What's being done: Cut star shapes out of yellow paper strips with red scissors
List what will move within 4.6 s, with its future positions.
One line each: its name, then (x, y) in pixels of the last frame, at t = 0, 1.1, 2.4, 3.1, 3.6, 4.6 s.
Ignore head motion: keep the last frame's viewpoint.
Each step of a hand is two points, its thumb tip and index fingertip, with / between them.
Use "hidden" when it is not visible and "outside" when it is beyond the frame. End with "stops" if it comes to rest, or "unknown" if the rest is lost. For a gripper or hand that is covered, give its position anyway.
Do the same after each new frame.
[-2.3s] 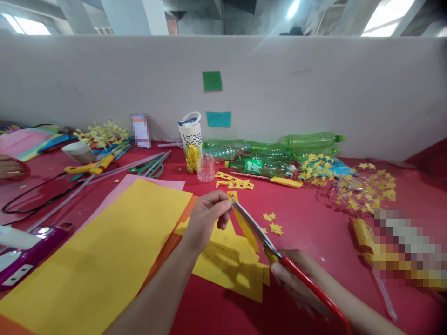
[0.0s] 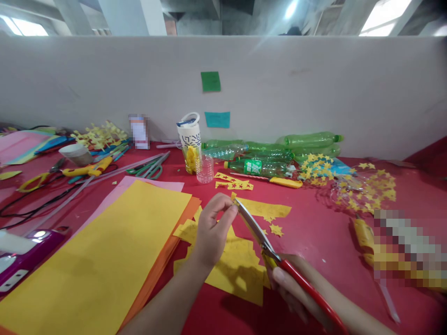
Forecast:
red-handled scissors: (277, 259) (295, 240) (319, 220) (312, 225) (313, 227) (287, 247)
yellow paper strip: (262, 208) (244, 213) (290, 235) (284, 241) (285, 243) (243, 214)
small yellow paper star: (234, 198) (230, 199) (263, 222) hidden hidden hidden
left hand: (235, 205)/(233, 220) (227, 204)/(225, 211) (259, 221)/(260, 230) (260, 227)/(258, 235) (279, 229)/(285, 230) (237, 198)/(233, 209)
right hand: (270, 266)/(282, 291) (279, 243)/(291, 265) (291, 227)/(300, 229) (285, 232)/(294, 234) (284, 234)/(296, 237) (273, 257)/(292, 269)

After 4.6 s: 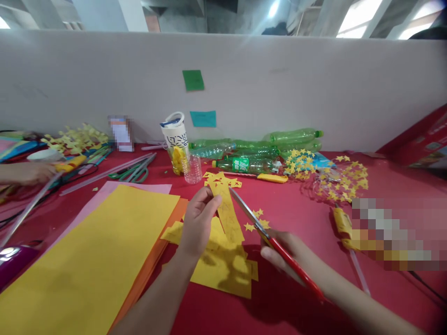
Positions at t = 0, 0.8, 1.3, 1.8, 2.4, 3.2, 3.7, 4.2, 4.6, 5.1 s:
left hand: (221, 196)/(217, 207) (220, 197)/(216, 209) (226, 198)/(222, 209) (222, 198)/(219, 207) (225, 198)/(222, 204) (223, 198)/(226, 197) (223, 197)/(225, 198) (223, 197)/(223, 203) (223, 199)/(223, 204) (220, 198)/(220, 210)
right hand: (257, 250)/(276, 260) (256, 256)/(275, 268) (257, 248)/(274, 265) (252, 257)/(273, 268) (255, 250)/(268, 270) (251, 254)/(268, 268) (250, 253)/(269, 267) (252, 252)/(269, 269) (258, 253)/(274, 277) (252, 255)/(272, 266)

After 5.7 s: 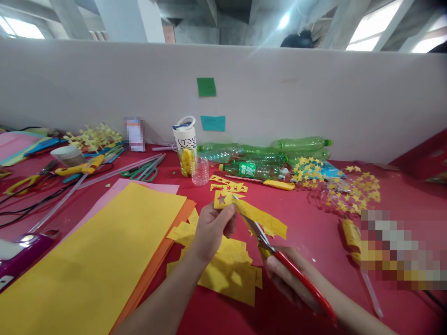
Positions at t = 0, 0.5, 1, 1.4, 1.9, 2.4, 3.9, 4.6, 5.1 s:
yellow paper strip: (251, 212) (252, 211) (252, 212) (252, 215) (229, 223) (226, 226) (226, 210) (232, 215) (222, 214)
left hand: (234, 205)/(234, 225) (236, 207)/(233, 226) (234, 206)/(230, 228) (231, 203)/(232, 225) (225, 200)/(223, 210) (225, 202)/(222, 212) (232, 198)/(223, 211) (247, 214)/(244, 220) unknown
right hand: (265, 256)/(274, 280) (266, 257)/(274, 283) (258, 261)/(277, 279) (260, 259)/(277, 278) (266, 260)/(279, 280) (264, 259)/(279, 278) (264, 256)/(276, 278) (272, 246)/(275, 283) (263, 256)/(275, 283)

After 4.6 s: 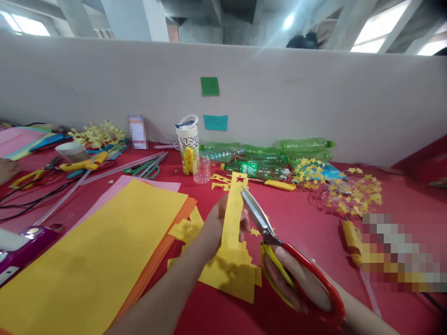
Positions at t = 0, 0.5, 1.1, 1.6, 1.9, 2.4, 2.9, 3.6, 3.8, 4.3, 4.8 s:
red-handled scissors: (278, 243) (274, 248) (271, 254) (270, 254) (270, 254) (271, 254) (270, 252) (270, 251) (274, 243) (274, 243) (273, 250)
yellow paper strip: (233, 212) (223, 211) (210, 210) (210, 210) (211, 211) (211, 211) (212, 210) (211, 210) (224, 198) (231, 206) (233, 216)
right hand: (272, 244)/(274, 280) (263, 253)/(274, 280) (267, 259)/(275, 289) (265, 259)/(276, 287) (264, 259)/(271, 284) (264, 258)/(274, 285) (260, 255)/(269, 280) (260, 255)/(273, 281) (267, 247)/(276, 274) (263, 247)/(277, 270) (265, 257)/(276, 280)

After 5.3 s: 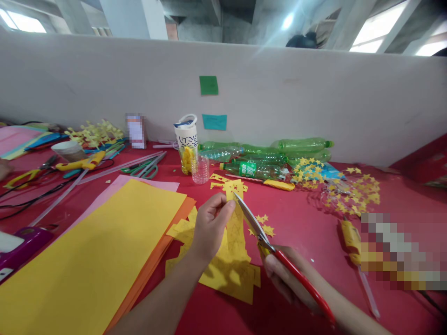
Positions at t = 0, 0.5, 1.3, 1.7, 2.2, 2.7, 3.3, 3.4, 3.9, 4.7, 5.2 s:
red-handled scissors: (272, 250) (273, 250) (282, 243) (272, 249) stops
yellow paper strip: (235, 221) (232, 219) (243, 206) (219, 195) (210, 202) (211, 198) (211, 197) (211, 197) (212, 191) (217, 204) (217, 207)
left hand: (233, 201)/(224, 217) (231, 201)/(227, 214) (256, 230)/(250, 227) (230, 199)/(240, 222) (225, 197)/(229, 218) (227, 197)/(230, 217) (226, 198)/(228, 218) (226, 198)/(227, 218) (227, 198)/(228, 215) (233, 200)/(232, 224) (232, 201)/(233, 225)
right hand: (264, 254)/(273, 279) (263, 254)/(274, 277) (270, 245)/(283, 283) (261, 254)/(271, 278) (262, 257)/(279, 286) (263, 261)/(274, 282) (261, 255)/(276, 277) (262, 256)/(279, 283) (262, 257)/(276, 281) (265, 260)/(272, 280) (266, 257)/(273, 280)

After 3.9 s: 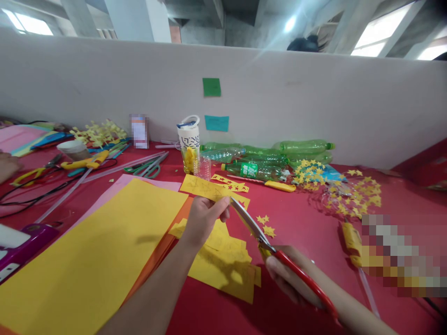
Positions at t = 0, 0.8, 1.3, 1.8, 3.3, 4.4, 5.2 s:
yellow paper strip: (214, 191) (219, 204) (219, 206) (219, 206) (226, 182) (225, 183) (235, 181)
left hand: (228, 198)/(229, 215) (234, 200)/(234, 224) (234, 201)/(235, 224) (235, 200)/(235, 224) (228, 197)/(229, 206) (228, 198)/(232, 203) (229, 198)/(230, 206)

